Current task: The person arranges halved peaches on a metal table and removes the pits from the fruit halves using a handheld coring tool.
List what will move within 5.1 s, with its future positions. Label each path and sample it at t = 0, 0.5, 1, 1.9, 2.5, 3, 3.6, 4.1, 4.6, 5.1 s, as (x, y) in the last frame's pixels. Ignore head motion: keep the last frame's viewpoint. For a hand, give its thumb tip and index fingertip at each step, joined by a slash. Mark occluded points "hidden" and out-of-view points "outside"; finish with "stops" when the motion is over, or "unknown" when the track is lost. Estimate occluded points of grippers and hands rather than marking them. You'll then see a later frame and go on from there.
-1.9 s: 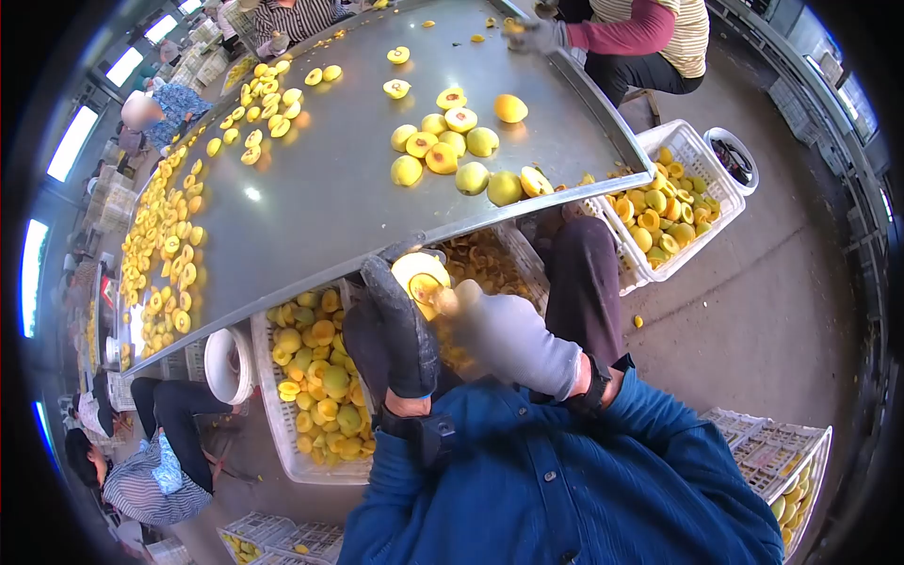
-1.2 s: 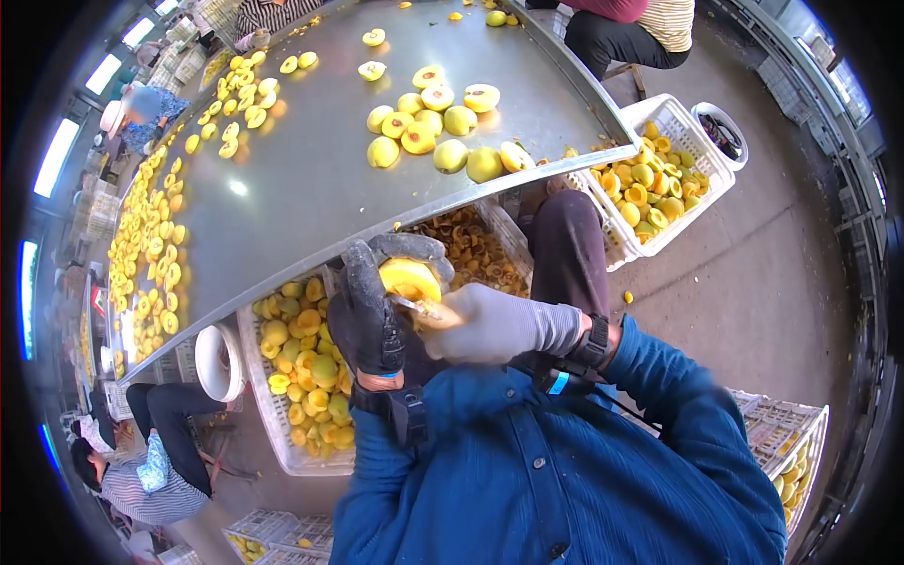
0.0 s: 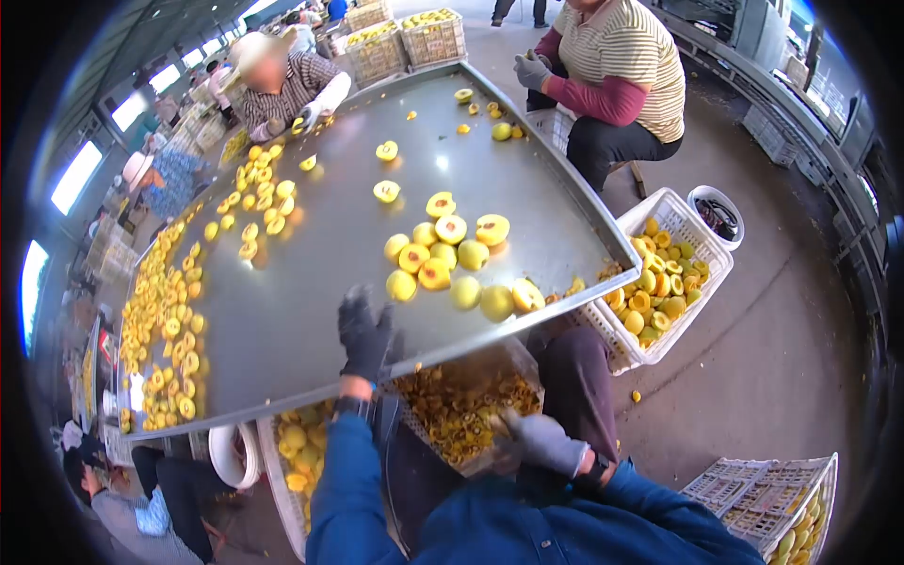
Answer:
wooden-handled coring tool: (500, 421) (481, 394) (444, 422) (463, 457) (454, 471) (478, 417) (485, 417) (485, 409) (492, 355) (448, 428)
yellow peach half: (401, 285) (395, 331) (425, 423) (450, 449) (445, 455) (352, 430) hidden hidden hidden hidden
yellow peach half: (414, 258) (414, 258) (414, 258) (414, 258) (414, 258) (414, 258) (414, 258) (422, 245) (453, 372) (427, 426)
left hand: (387, 309)/(368, 292) (384, 330)/(391, 316) (403, 439)/(414, 398) (413, 441)/(443, 412) (392, 441)/(429, 421) (324, 436)/(335, 411) (407, 267)/(387, 255) (435, 250)/(413, 233) (466, 393)/(433, 346) (421, 441)/(414, 407)
right hand: (496, 444)/(506, 424) (483, 413)/(489, 396) (449, 444)/(466, 432) (472, 488)/(470, 468) (462, 493)/(473, 494) (484, 423)/(494, 419) (484, 424)/(494, 418) (493, 412)/(488, 402) (467, 371)/(466, 362) (462, 453)/(459, 432)

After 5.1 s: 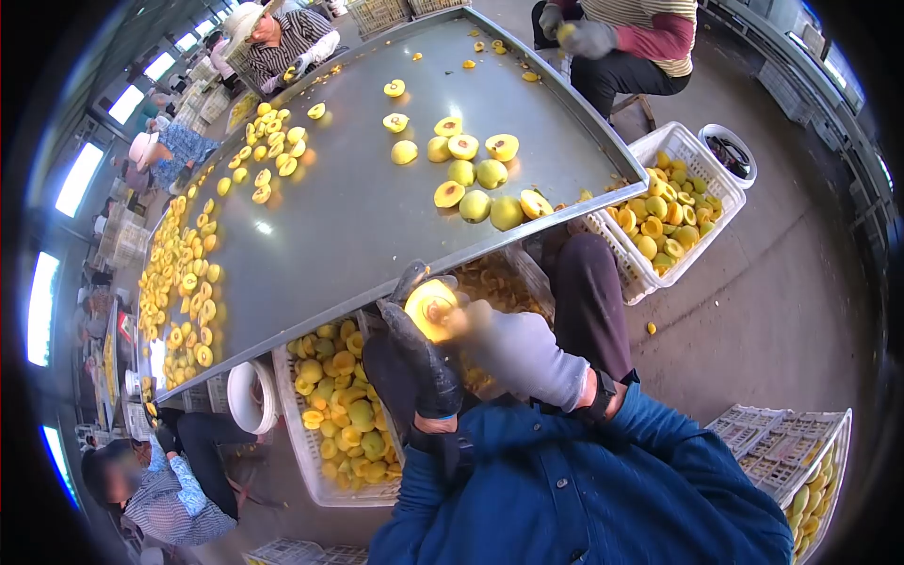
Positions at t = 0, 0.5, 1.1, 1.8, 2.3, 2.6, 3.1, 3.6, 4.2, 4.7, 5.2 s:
wooden-handled coring tool: (455, 319) (455, 355) (461, 347) (495, 347) (512, 321) (491, 234) (447, 312) (454, 319) (461, 345) (455, 347) (518, 328)
yellow peach half: (431, 309) (428, 328) (395, 329) hidden hidden hidden hidden hidden hidden hidden hidden
yellow peach half: (449, 195) (449, 195) (449, 195) (449, 195) (451, 190) (455, 248) (410, 299) (430, 301) (440, 316) (379, 354) hidden
left hand: (424, 320)/(419, 291) (397, 326)/(410, 302) (376, 325)/(399, 309) (343, 359)/(327, 354) (450, 188)/(439, 180) (452, 242)/(439, 223) (420, 284)/(405, 256) (385, 284)/(426, 263) (433, 304)/(440, 284) (333, 350)/(366, 326) (323, 369)/(317, 364)
right hand: (469, 346)/(466, 323) (456, 392)/(459, 388) (471, 368)/(479, 371) (500, 361)/(503, 354) (513, 328)/(516, 322) (473, 243)/(473, 238) (458, 332)/(473, 322) (471, 338)/(481, 331) (468, 369)/(475, 377) (465, 365)/(471, 350) (509, 342)/(519, 333)

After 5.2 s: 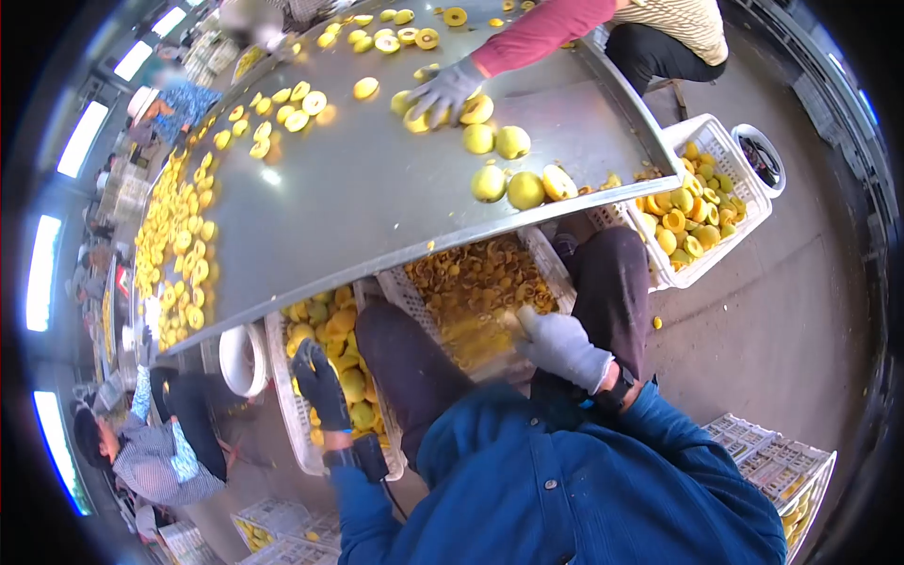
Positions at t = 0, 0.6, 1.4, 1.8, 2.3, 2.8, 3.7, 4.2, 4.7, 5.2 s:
wooden-handled coring tool: (525, 321) (534, 309) (471, 306) (468, 312) (474, 317) (475, 314) (461, 357) (517, 317) (521, 327) (503, 322)
greenish peach half: (489, 184) (479, 191) (442, 287) (441, 287) (438, 289) (445, 289) (435, 319) (383, 293) hidden hidden
left hand: (312, 346)/(306, 339) (489, 185)/(484, 167) (390, 293)/(440, 256) (400, 291)/(433, 262) (391, 287)/(439, 247) (403, 297)/(446, 250) (376, 305)/(453, 303) (373, 311)/(364, 285) (310, 379)/(302, 377) (277, 228)/(261, 217)
right hand: (513, 336)/(526, 326) (530, 327)/(538, 311) (477, 334)/(498, 321) (473, 348)/(492, 325) (475, 347)/(493, 319) (479, 350)/(498, 321) (470, 385)/(474, 360) (528, 327)/(528, 324) (519, 336)/(534, 329) (501, 337)/(515, 325)

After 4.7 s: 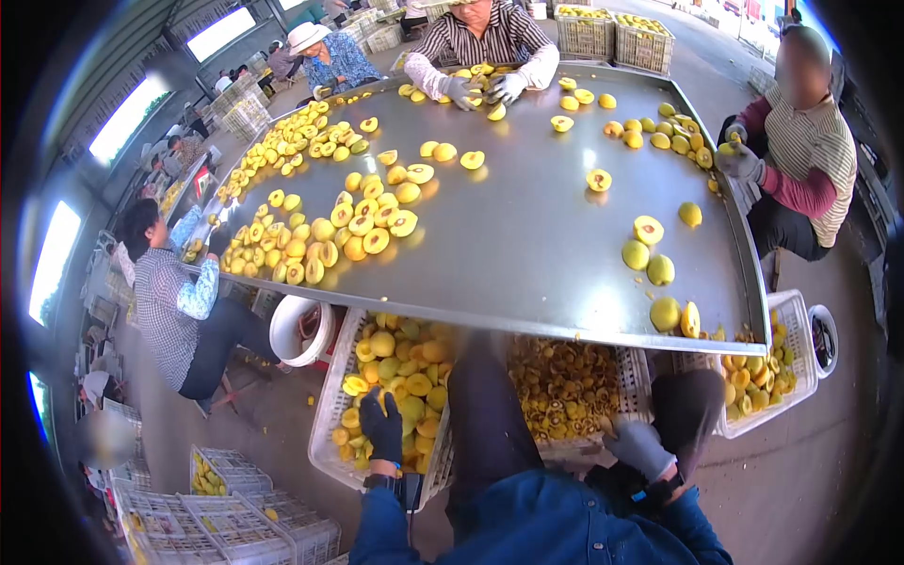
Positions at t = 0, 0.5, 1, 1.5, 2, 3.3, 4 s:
yellow peach half: (403, 223) (405, 219) (530, 186) (668, 226) stops
orange-yellow peach half: (355, 249) (355, 249) (355, 249) (355, 249) (378, 261) (430, 333) (430, 333)
yellow peach half: hidden hidden hidden hidden hidden (393, 245) (473, 272)
yellow peach half: (376, 242) (376, 242) (376, 242) (376, 242) (398, 256) (533, 295) (533, 295)
yellow peach half: hidden hidden hidden hidden hidden (416, 260) (503, 303)
reddish peach half: hidden hidden hidden hidden hidden (441, 243) (504, 272)
greenish peach half: hidden hidden hidden hidden hidden (460, 279) (539, 283)
yellow peach half: hidden hidden hidden hidden hidden (495, 272) (590, 284)
red-centred peach half: hidden hidden hidden hidden hidden (518, 262) (605, 245)
yellow peach half: hidden hidden hidden hidden hidden (448, 209) (541, 247)
left hand: (388, 391)/(379, 385) (420, 237)/(408, 217) (546, 211)/(542, 195) (428, 186)/(416, 172) (363, 222)/(355, 218) (400, 208)/(394, 193) (516, 230)/(522, 203)
right hand: (605, 435)/(618, 434) (591, 430)/(603, 424) (586, 428)/(600, 420) (581, 424)/(591, 419) (573, 416)/(585, 416) (571, 413)/(583, 413) (570, 408)/(577, 407)

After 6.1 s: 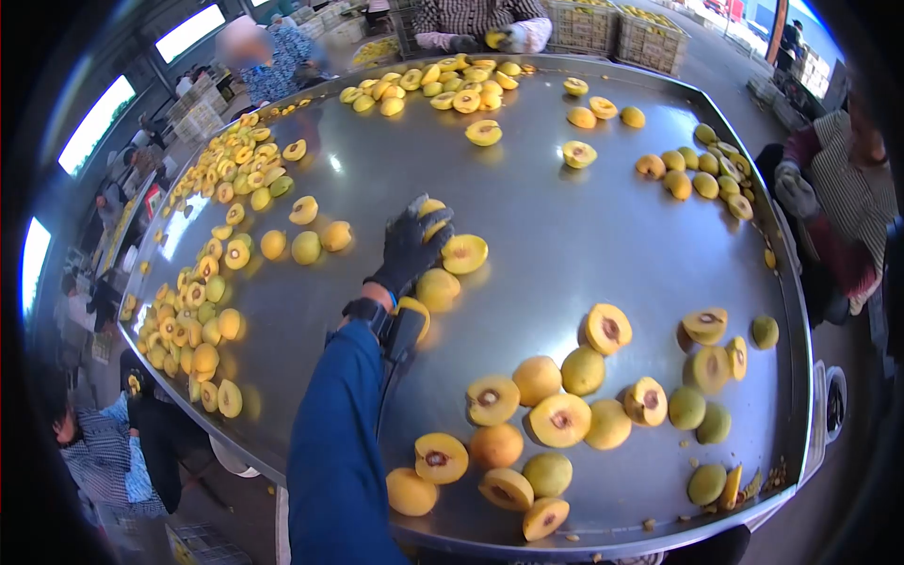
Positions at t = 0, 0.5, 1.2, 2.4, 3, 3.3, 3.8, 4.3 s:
orange-yellow peach half: (411, 492) (472, 443) (403, 420) (520, 551) (514, 551) (509, 549) (501, 544) (483, 532)
yellow peach half: (545, 518) (573, 526) (617, 507) stops
yellow peach half: (506, 489) (498, 492) (549, 526) stops
greenish peach half: (548, 473) (559, 487) (579, 496) stops
yellow peach half: (492, 400) (522, 439) (550, 451) stops
yellow peach half: (412, 319) (443, 369) (498, 452) stops
yellow peach half: (438, 290) (572, 427) (587, 424) stops
yellow peach half: (463, 253) (604, 367) stops
yellow peach half: (431, 216) (568, 331) (560, 337) stops
orange-yellow peach half: (439, 233) (570, 376) stops
left hand: (457, 244)/(454, 222) (567, 379)/(583, 345) (461, 510)/(437, 466) unknown
right hand: outside/(570, 564) outside outside outside outside outside outside outside

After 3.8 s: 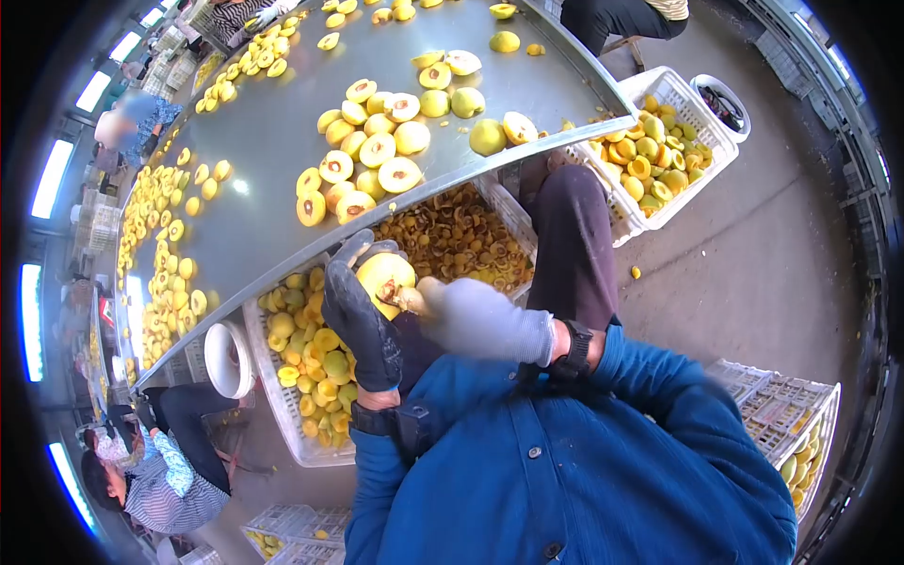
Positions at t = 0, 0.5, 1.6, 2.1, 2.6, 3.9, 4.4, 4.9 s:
wooden-handled coring tool: (410, 299) (400, 303) (402, 286) (412, 273) (419, 281) (358, 282) (377, 296) (387, 312)
orange-yellow peach half: (386, 282) (368, 278) (367, 253) (387, 251) (379, 252) hidden hidden hidden
yellow peach half: (311, 208) (311, 208) (311, 208) (311, 208) (311, 208) (326, 275) (348, 286) (350, 290)
left hand: (348, 270)/(351, 244) (357, 264)/(346, 251) (307, 247)/(361, 207) (337, 224)/(384, 208) (335, 244)/(356, 217) (268, 282)/(289, 234) (276, 299)/(310, 245) (299, 293)/(323, 246)
right hand: (419, 327)/(426, 311) (412, 330)/(413, 307) (415, 312)/(419, 291) (419, 312)/(423, 316) (428, 285)/(427, 265) (368, 299)/(382, 285) (393, 316)/(404, 299) (397, 350)/(397, 336)

